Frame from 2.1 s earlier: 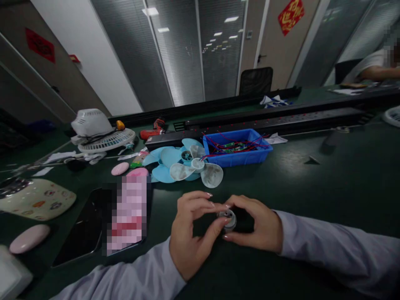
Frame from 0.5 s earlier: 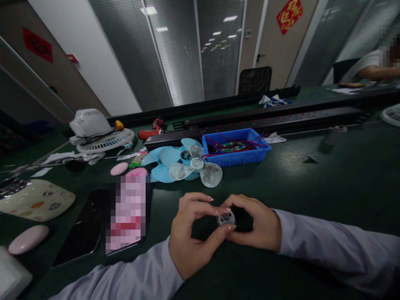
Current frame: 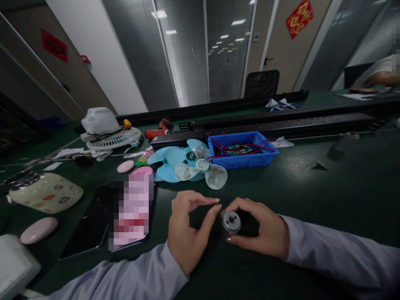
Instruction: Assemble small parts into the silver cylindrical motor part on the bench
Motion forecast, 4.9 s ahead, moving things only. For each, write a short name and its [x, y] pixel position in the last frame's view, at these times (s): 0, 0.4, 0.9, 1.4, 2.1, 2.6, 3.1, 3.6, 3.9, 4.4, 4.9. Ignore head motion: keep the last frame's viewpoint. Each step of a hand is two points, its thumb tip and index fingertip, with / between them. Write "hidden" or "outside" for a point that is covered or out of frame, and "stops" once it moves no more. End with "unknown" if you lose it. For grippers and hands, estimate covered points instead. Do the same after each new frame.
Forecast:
silver cylindrical motor part: [231, 224] [231, 223] [232, 224] [232, 222] [231, 232] outside outside outside outside outside outside
tiny metal part: hidden [213, 203] [227, 213] hidden hidden hidden hidden hidden hidden hidden hidden
left hand: [214, 209]/[208, 202] [212, 206]/[209, 196] [219, 214]/[210, 212] [228, 223]/[222, 208] [236, 241]/[233, 222] outside outside outside outside outside outside
right hand: [231, 242]/[227, 220] [230, 242]/[226, 219] [230, 240]/[228, 218] [230, 239]/[228, 217] [233, 244]/[235, 232] outside outside outside outside outside outside

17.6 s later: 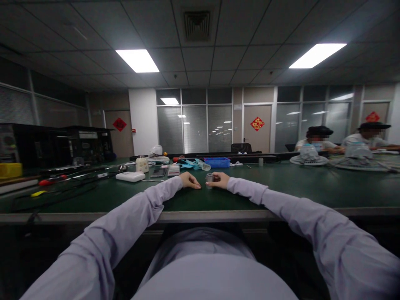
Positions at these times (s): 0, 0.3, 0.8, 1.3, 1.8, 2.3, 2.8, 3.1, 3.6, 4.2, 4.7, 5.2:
left hand: [200, 180]/[200, 181] [212, 167]/[212, 168] [210, 171]/[210, 170] [211, 171]/[210, 171] [212, 171]/[211, 172] [209, 164]/[209, 164] [200, 185]/[199, 185] [203, 176]/[202, 175] [207, 170]/[205, 167] [209, 171]/[207, 168] [210, 170]/[210, 167] [200, 176]/[200, 176]

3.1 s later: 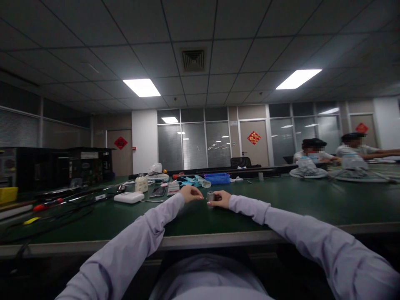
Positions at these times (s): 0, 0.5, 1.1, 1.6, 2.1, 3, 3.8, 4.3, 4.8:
left hand: [203, 195]/[202, 194] [207, 188]/[205, 186] [209, 189]/[207, 187] [210, 188]/[209, 185] [200, 195]/[200, 195] [209, 188]/[208, 187] [197, 191]/[198, 190] [198, 189]/[197, 187] [205, 185]/[203, 183]

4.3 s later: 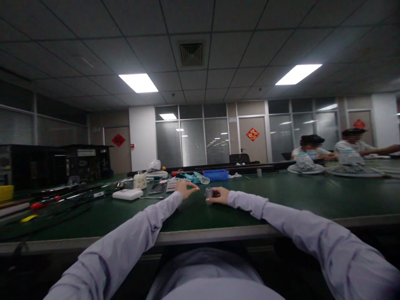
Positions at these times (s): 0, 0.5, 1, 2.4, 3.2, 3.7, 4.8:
left hand: [196, 185]/[195, 184] [204, 181]/[201, 179] [207, 182]/[205, 180] [200, 178]/[200, 176] [205, 182]/[203, 179] [206, 181]/[204, 179] [208, 193]/[208, 190]
right hand: [206, 198]/[205, 196] [206, 197]/[205, 196] [206, 196]/[206, 195] [207, 198]/[206, 196] [206, 197]/[205, 196] [206, 196]/[205, 194] [206, 183]/[206, 183]

